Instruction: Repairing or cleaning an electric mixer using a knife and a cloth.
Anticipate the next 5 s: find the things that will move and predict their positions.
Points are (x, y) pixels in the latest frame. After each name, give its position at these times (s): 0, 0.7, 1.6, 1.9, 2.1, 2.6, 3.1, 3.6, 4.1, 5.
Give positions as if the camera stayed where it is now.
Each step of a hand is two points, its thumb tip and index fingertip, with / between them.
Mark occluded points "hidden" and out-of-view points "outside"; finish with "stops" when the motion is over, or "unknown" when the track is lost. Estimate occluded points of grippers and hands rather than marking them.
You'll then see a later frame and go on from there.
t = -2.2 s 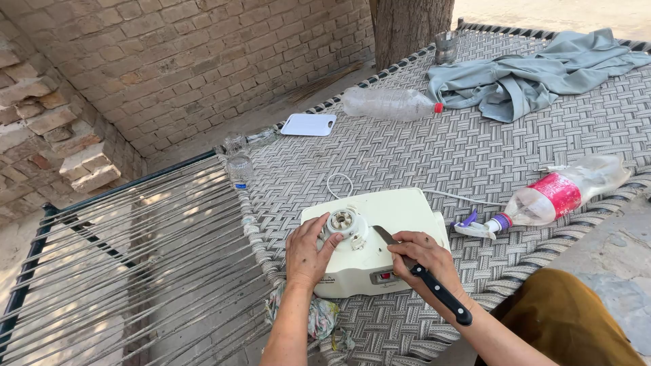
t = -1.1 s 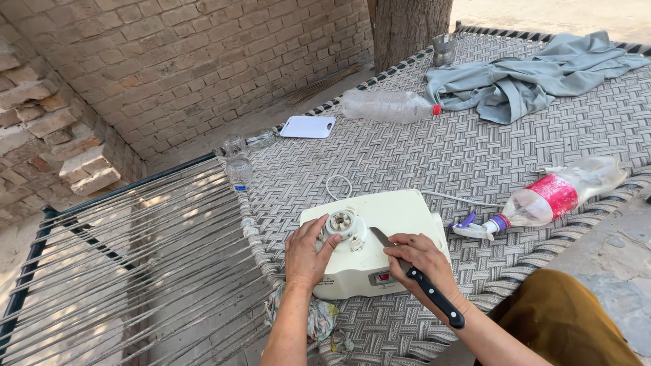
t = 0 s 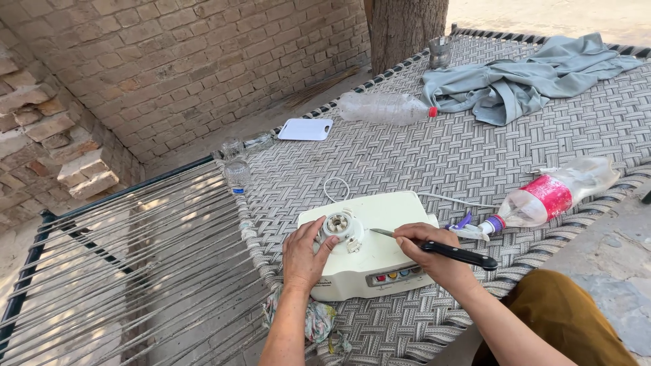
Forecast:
black-handled knife: (429, 246) (409, 264) (414, 271) (420, 264) (420, 268) (424, 251) (413, 241) (415, 240) (414, 242) (421, 241)
right hand: (401, 243)/(397, 238) (389, 253)/(385, 239) (393, 260)/(382, 249) (396, 255)/(388, 242) (401, 261)/(388, 251) (398, 241)/(393, 229) (384, 245)/(376, 239) (388, 245)/(377, 230) (386, 248)/(376, 238) (389, 248)/(380, 223)

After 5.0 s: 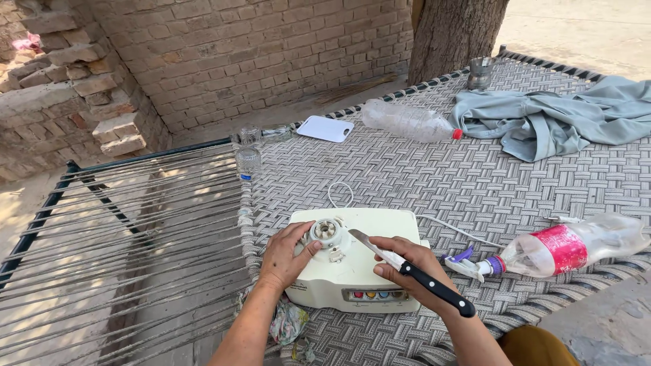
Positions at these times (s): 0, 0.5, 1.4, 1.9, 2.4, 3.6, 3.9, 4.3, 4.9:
black-handled knife: (407, 268) (399, 261) (403, 244) (402, 253) (396, 256) (402, 238) (414, 236) (401, 249) (387, 259)
left hand: (321, 243)/(313, 222) (368, 246)/(359, 250) (318, 220)/(314, 212) (325, 223)/(324, 217) stops
right hand: (372, 268)/(370, 240) (381, 272)/(385, 210) (415, 264)/(403, 234) (415, 269)/(403, 245) (412, 273)/(396, 246) (420, 268)/(409, 242) (427, 250)/(421, 244) (413, 270)/(408, 249) (392, 283)/(389, 264)

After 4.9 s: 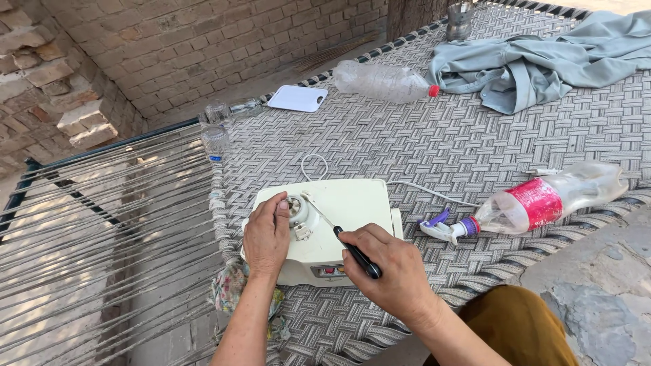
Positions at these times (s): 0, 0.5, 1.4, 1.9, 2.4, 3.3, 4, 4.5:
black-handled knife: (339, 232) (337, 233) (337, 232) (339, 231) (338, 232) (340, 226) (344, 219) (348, 213)
right hand: (344, 255)/(341, 237) (341, 256)/(337, 240) (342, 255)/(338, 238) (345, 254)/(341, 238) (344, 255)/(340, 238) (345, 248)/(342, 231) (342, 233)/(349, 216) (349, 225)/(354, 210)

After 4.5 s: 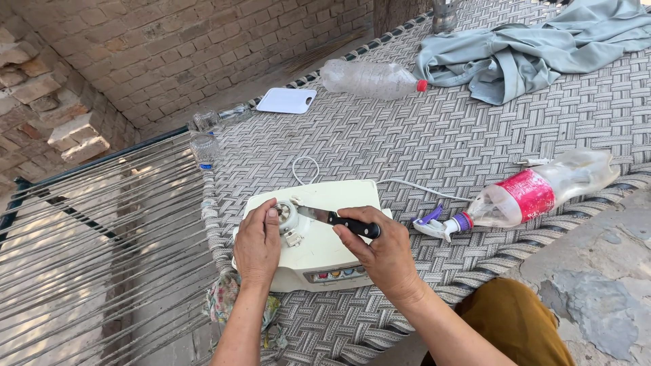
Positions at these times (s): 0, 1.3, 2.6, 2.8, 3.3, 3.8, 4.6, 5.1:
black-handled knife: (334, 219) (326, 228) (333, 212) (381, 184) (401, 197) (399, 182) stops
floral cloth: (226, 301) (226, 301) (226, 301) (226, 301) (244, 312) (219, 312) (350, 278) (369, 254)
left hand: (273, 210)/(274, 203) (281, 212)/(274, 203) (278, 214)/(272, 203) (272, 215)/(265, 203) (220, 288)/(216, 276) (208, 296)/(208, 294) (321, 284)/(290, 282) (307, 244)/(291, 248)
right hand: (337, 230)/(341, 214) (330, 247)/(327, 235) (339, 237)/(335, 221) (382, 211)/(380, 192) (404, 215)/(395, 184) (346, 239)/(331, 229) (389, 205)/(381, 214) (439, 179)/(434, 186)

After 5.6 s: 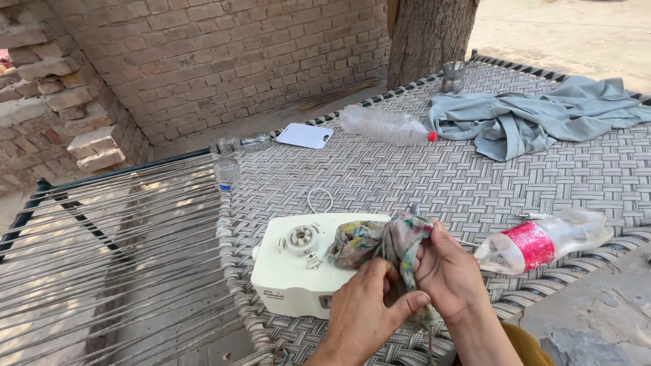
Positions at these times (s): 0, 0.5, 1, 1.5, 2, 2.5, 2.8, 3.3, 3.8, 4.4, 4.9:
floral cloth: (390, 249) (414, 276) (393, 282) (387, 250) (387, 262) (385, 259) (380, 261) (380, 263) (384, 261) (389, 257) (391, 255)
left hand: (419, 291)/(389, 281) (371, 258)/(367, 256) (382, 247)/(359, 231) (326, 197)/(338, 202) (301, 223)/(300, 222) (300, 213)/(295, 213) (311, 217)/(307, 214) (310, 211)/(302, 212) (313, 204)/(303, 208) (305, 196)/(301, 203) (297, 212)/(296, 213)
right hand: (438, 227)/(423, 225) (481, 216)/(470, 218) (388, 271)/(375, 257) (355, 231)/(363, 225) (331, 238)/(327, 232) (329, 231)/(331, 229) (347, 229)/(348, 224) (341, 231)/(343, 229) (337, 233)/(341, 230) (352, 215)/(355, 212) (337, 238)/(332, 234)

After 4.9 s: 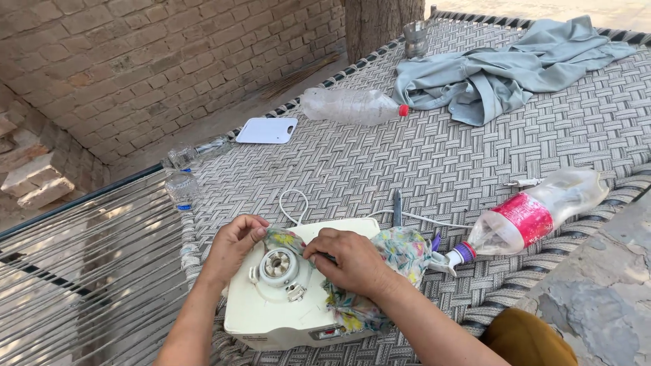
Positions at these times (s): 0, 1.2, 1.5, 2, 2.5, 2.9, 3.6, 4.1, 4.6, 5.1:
black-handled knife: (397, 213) (397, 213) (404, 214) (403, 201) (532, 179) (405, 187) (351, 254) (349, 268) (334, 263) (338, 267)
floral cloth: (381, 272) (373, 277) (378, 276) (377, 274) (378, 274) (368, 266) (344, 258) stops
left hand: (266, 231)/(266, 232) (295, 236)/(298, 236) (291, 245)/(306, 237) (329, 262)/(327, 254) (323, 263)/(315, 241) (303, 234)/(297, 237) (283, 235)/(286, 240) (267, 223)/(275, 227) (268, 225)/(277, 234) (265, 226)/(277, 237)
right hand: (315, 261)/(309, 257) (392, 205)/(385, 198) (413, 215)/(409, 211) (400, 211)/(409, 214) (558, 174)/(527, 166) (412, 208)/(405, 170) (376, 264)/(350, 243) (377, 282)/(356, 256) (353, 275)/(336, 251) (360, 281)/(344, 253)

